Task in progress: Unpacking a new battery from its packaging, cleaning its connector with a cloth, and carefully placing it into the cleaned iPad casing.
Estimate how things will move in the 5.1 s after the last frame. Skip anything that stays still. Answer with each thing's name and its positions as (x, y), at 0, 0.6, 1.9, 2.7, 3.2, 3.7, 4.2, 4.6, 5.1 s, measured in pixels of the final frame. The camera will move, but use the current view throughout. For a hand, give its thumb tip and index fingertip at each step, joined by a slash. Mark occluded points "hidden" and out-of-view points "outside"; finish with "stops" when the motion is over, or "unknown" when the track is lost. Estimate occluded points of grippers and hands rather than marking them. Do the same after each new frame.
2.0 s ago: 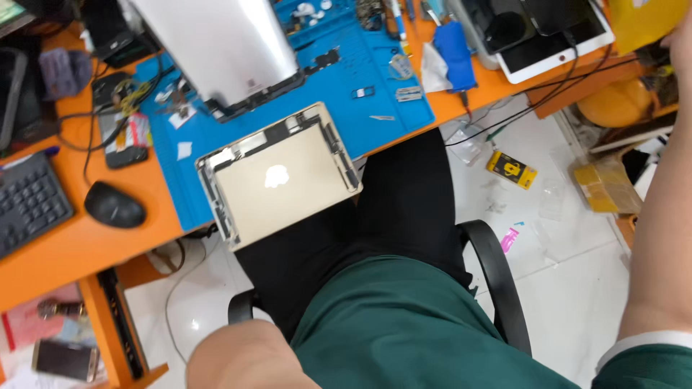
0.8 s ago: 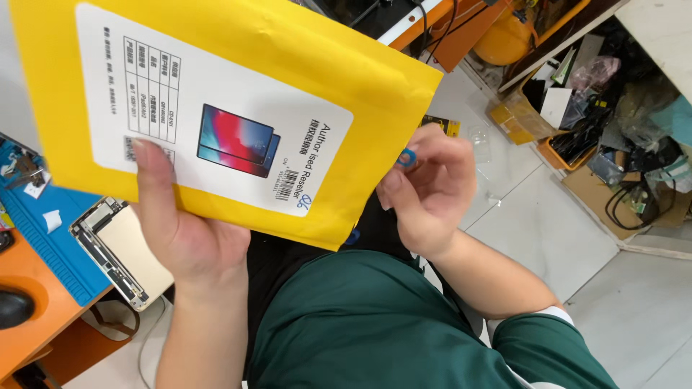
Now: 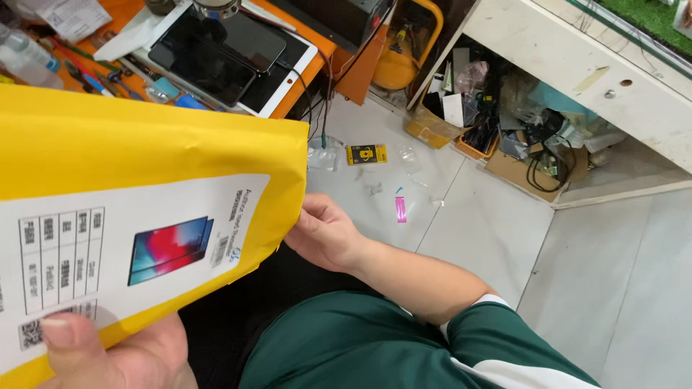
yellow padded envelope: (135, 221) (235, 174) hidden hidden hidden hidden hidden hidden hidden
flat battery with blue film: (412, 138) (459, 111) (271, 254) outside (253, 249) (189, 363) (217, 319) (244, 313) (273, 314)
gold iPad casing: (53, 358) (53, 358) (53, 358) (53, 358) (53, 358) (98, 325) (135, 345) (166, 310) (191, 338)
left hand: (69, 318)/(26, 224) (217, 229)/(193, 203) (249, 297)/(259, 260) outside/(85, 350) (92, 385)/(42, 326) (73, 301)/(48, 279) (105, 323)/(93, 312) (193, 357)/(171, 338) (179, 371)/(155, 360)
right hand: (298, 222)/(274, 219) (505, 120)/(506, 116) (297, 206)/(283, 182) (124, 370)/(97, 284) (273, 256)/(261, 235) (222, 344)/(216, 350) (238, 300)/(229, 294) (249, 299)/(281, 299) (287, 325)/(315, 318)

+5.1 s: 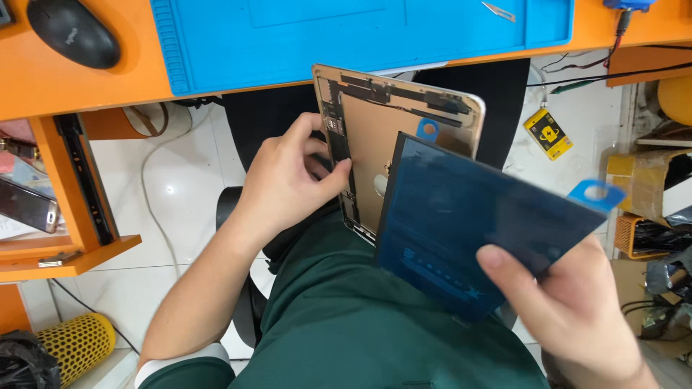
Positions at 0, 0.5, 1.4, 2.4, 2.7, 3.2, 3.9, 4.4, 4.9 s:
flat battery with blue film: (476, 227) (436, 214) (426, 196) (411, 193) (408, 194) (429, 206) (454, 141) (423, 128) (308, 230)
gold iPad casing: (389, 162) (395, 162) (390, 167) (389, 168) (390, 168) (394, 160) (242, 67) (260, 31) (260, 31)
left hand: (349, 172)/(339, 141) (353, 174)/(332, 156) (363, 171)/(353, 156) (355, 179)/(337, 168) (355, 178)/(338, 167) (353, 169)/(343, 159) outside outside (236, 216)/(262, 216)
right hand: (490, 255)/(512, 276) (447, 239)/(452, 231) (441, 242)/(468, 245) (426, 228)/(447, 234) (423, 229)/(444, 234) (445, 227)/(460, 225) (503, 172)/(484, 141) (473, 154)/(450, 137) (556, 47)/(552, 47)

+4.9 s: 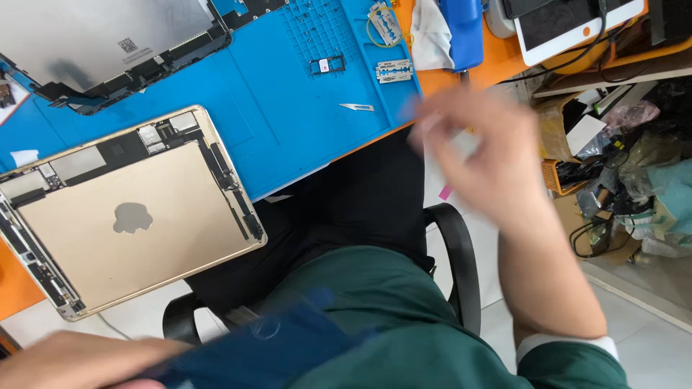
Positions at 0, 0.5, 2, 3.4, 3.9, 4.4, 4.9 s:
flat battery with blue film: (259, 351) (253, 379) (309, 328) (219, 347) (242, 336) (234, 323) (272, 316)
white cleaning cloth: (429, 36) (465, 34) (414, 313) (383, 336) (381, 311) (388, 304) (378, 308)
left hand: (178, 384)/(208, 358) (218, 382)/(254, 376) outside/(262, 351) outside/(199, 368) (266, 379)/(212, 346) (242, 351)/(221, 351) (286, 350)/(246, 330)
right hand: (410, 146)/(407, 144) (512, 36)/(502, 36) (411, 332)/(412, 336) (381, 368)/(374, 362) (389, 327)/(382, 339) (388, 329)/(384, 329) (385, 321)/(380, 332)

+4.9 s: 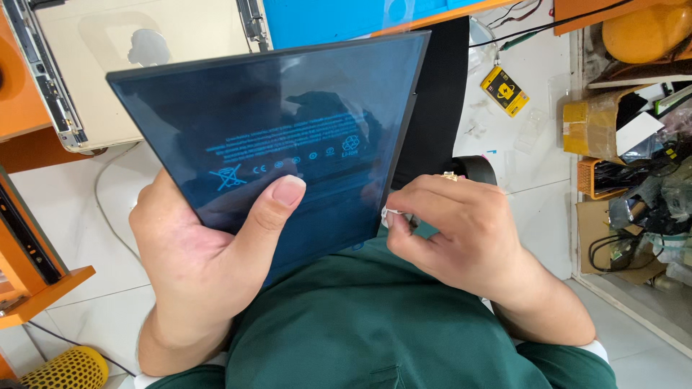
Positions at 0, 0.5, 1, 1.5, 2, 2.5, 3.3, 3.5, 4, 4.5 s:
flat battery with blue film: (283, 151) (297, 142) (335, 237) (320, 225) (317, 242) (315, 237) (233, 90) (235, 90) (295, 100) (305, 110)
white cleaning cloth: (390, 216) (456, 158) (474, 143) (460, 148) (460, 157) (459, 157) (423, 168) (418, 162) (414, 176) (407, 174)
left hand: (292, 187)/(253, 164) (273, 197)/(241, 182) (349, 318)/(377, 298) (325, 312)/(364, 281) (336, 336)/(364, 312) (340, 335)/(367, 303) (212, 114)/(186, 73) (235, 119)/(218, 99) (265, 136)/(253, 191) (276, 147)/(253, 188)
right hand: (400, 209)/(393, 218) (471, 155)/(463, 164) (490, 142)/(480, 148) (473, 148)/(467, 148) (470, 159)/(466, 154) (469, 157)/(464, 154) (439, 169)/(433, 169) (426, 167)/(426, 166) (415, 170)/(415, 178) (430, 163)/(415, 173)

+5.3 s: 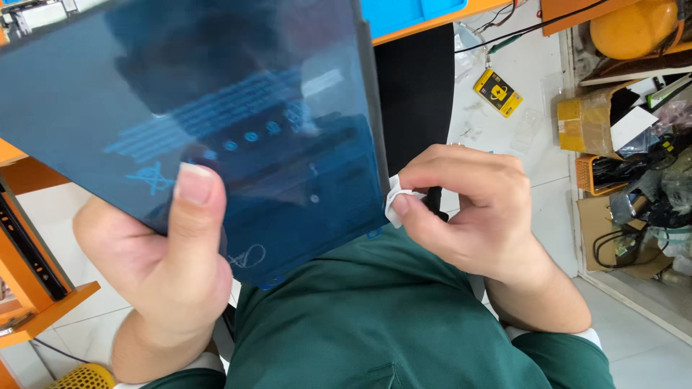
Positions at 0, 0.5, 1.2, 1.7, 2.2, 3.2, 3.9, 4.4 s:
flat battery with blue film: (222, 135) (229, 131) (242, 140) (239, 140) (201, 135) (253, 168) (260, 178) (205, 158)
white cleaning cloth: (397, 201) (406, 177) (401, 208) (400, 211) (421, 207) (413, 216) (401, 215) (420, 217)
left hand: (201, 175)/(177, 241) (208, 174)/(195, 229) (226, 188)/(219, 228) (221, 189)/(210, 232) (144, 173)/(158, 165) (240, 220)/(244, 239) (245, 232)/(236, 223) (142, 202)/(135, 190)
right hand: (395, 193)/(398, 199) (420, 181)/(414, 182) (403, 199)/(405, 212) (399, 202)/(403, 212) (421, 204)/(423, 204) (414, 206)/(413, 213) (404, 205)/(407, 219) (430, 209)/(425, 207)

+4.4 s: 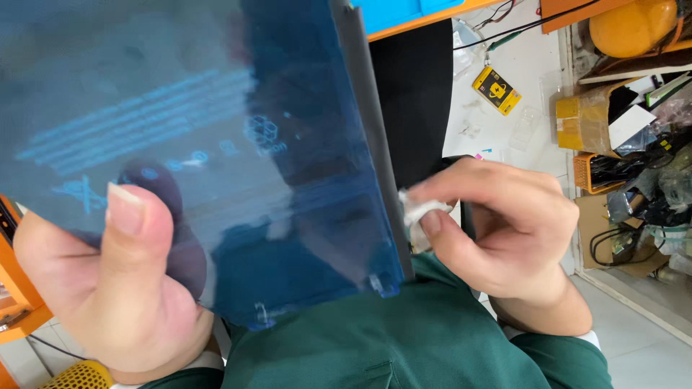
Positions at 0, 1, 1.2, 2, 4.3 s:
flat battery with blue film: (200, 157) (291, 158) (295, 157) (257, 153) (157, 202)
white cleaning cloth: (418, 216) (459, 254) (451, 254) (440, 254) hidden
left hand: (136, 201)/(129, 189) (213, 122)/(250, 95) (222, 119)/(258, 94) (178, 137)/(208, 89) (85, 281)/(48, 193)
right hand: (428, 209)/(423, 206) (443, 272)/(446, 254) (440, 276)/(442, 256) (433, 279)/(431, 262) (401, 8)/(414, 6)

